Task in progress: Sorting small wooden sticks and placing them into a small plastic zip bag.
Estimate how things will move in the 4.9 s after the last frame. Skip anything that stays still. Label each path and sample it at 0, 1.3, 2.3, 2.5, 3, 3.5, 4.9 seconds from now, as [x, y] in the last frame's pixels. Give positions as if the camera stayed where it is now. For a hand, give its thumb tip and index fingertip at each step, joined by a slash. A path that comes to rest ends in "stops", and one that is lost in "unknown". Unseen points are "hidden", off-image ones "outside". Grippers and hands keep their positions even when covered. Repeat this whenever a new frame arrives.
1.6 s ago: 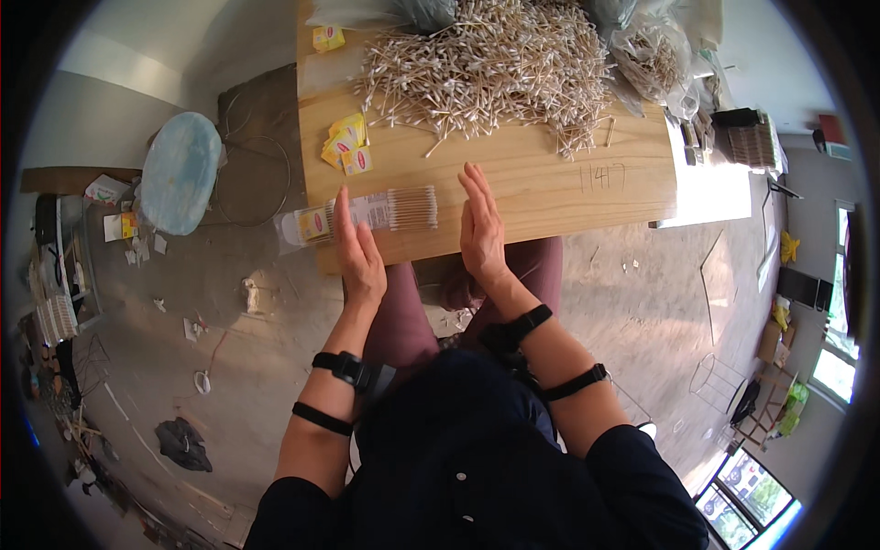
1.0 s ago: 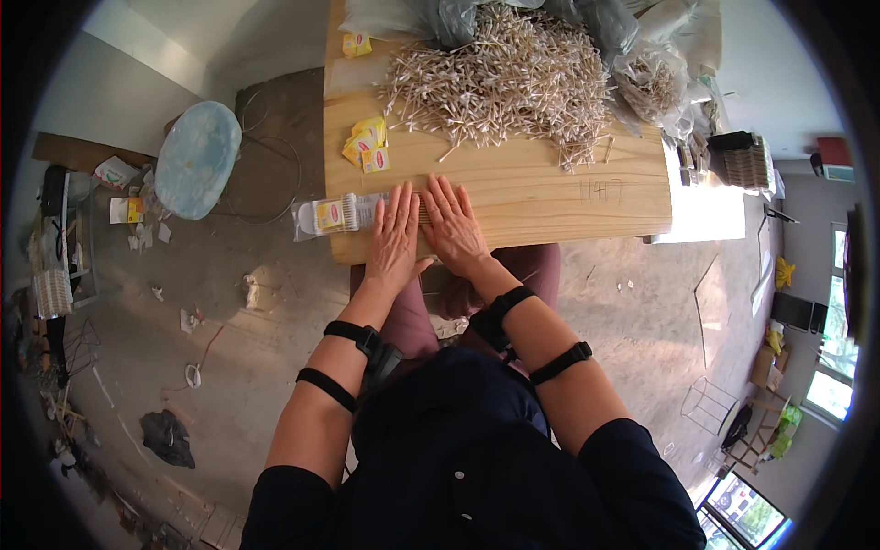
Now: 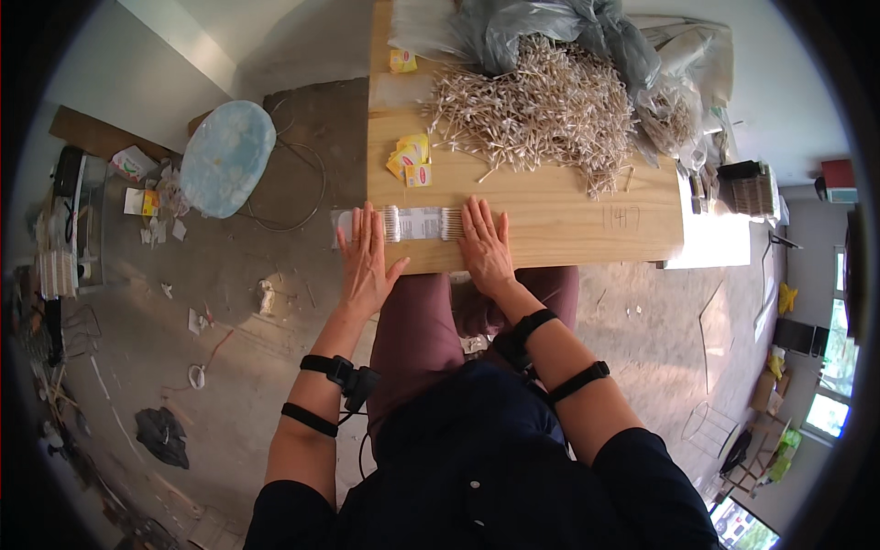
row of wooden cotton swabs: [462, 223] [430, 225] [414, 226] [419, 224] [401, 228] [386, 229] [359, 233]
printed white paper strip: [419, 223] [419, 223] [400, 224] [411, 223] [398, 225] [391, 224] [398, 221]
left hand: [405, 260]/[377, 210] [398, 258]/[379, 209] [401, 264]/[382, 210] [398, 266]/[381, 212] [351, 218]/[355, 223] [337, 225]/[348, 225] [373, 224]/[372, 224]
right hand: [463, 240]/[466, 206] [429, 242]/[426, 206] [405, 242]/[402, 207] [434, 225]/[429, 197] [422, 211]/[411, 196] [402, 207]/[394, 193] [380, 215]/[367, 199]

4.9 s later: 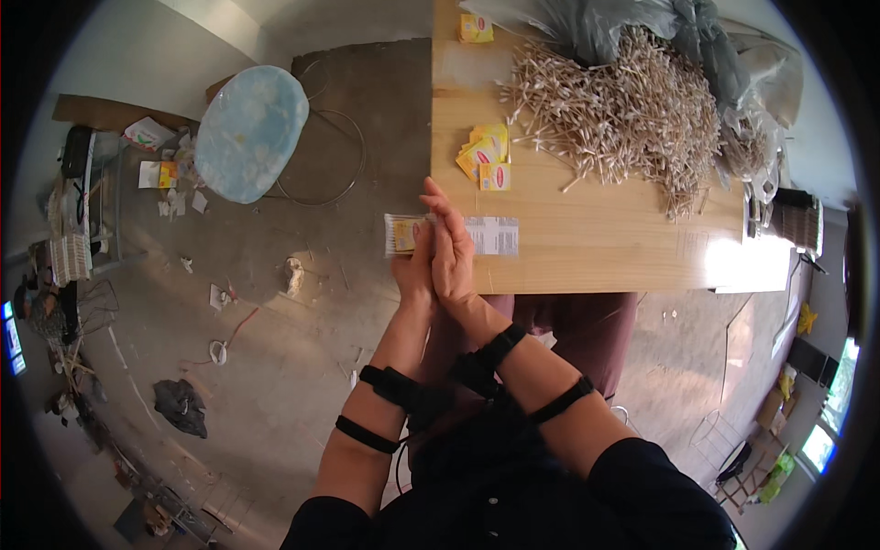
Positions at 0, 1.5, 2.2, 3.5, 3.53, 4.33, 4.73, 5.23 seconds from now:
small clear zip bag with yellow label: [411, 234] [405, 229] [407, 226] [402, 226] [402, 226] [406, 225] [404, 225] [364, 233]
row of wooden cotton swabs: [411, 234] [403, 227] [404, 224] [401, 226] [401, 226] [404, 225] [402, 225] [363, 233]
left hand: [428, 223]/[425, 220] [406, 213]/[420, 213] [409, 215]/[426, 212] [401, 214]/[416, 211] [401, 214]/[416, 211] [408, 215]/[421, 212] [401, 212]/[412, 211] [358, 218]/[368, 220]
right hand: [441, 220]/[427, 199] [440, 256]/[433, 227] [432, 238]/[437, 218] [459, 244]/[453, 224] [458, 244]/[452, 225] [445, 227]/[440, 207] [486, 238]/[476, 223] [534, 272]/[524, 257]

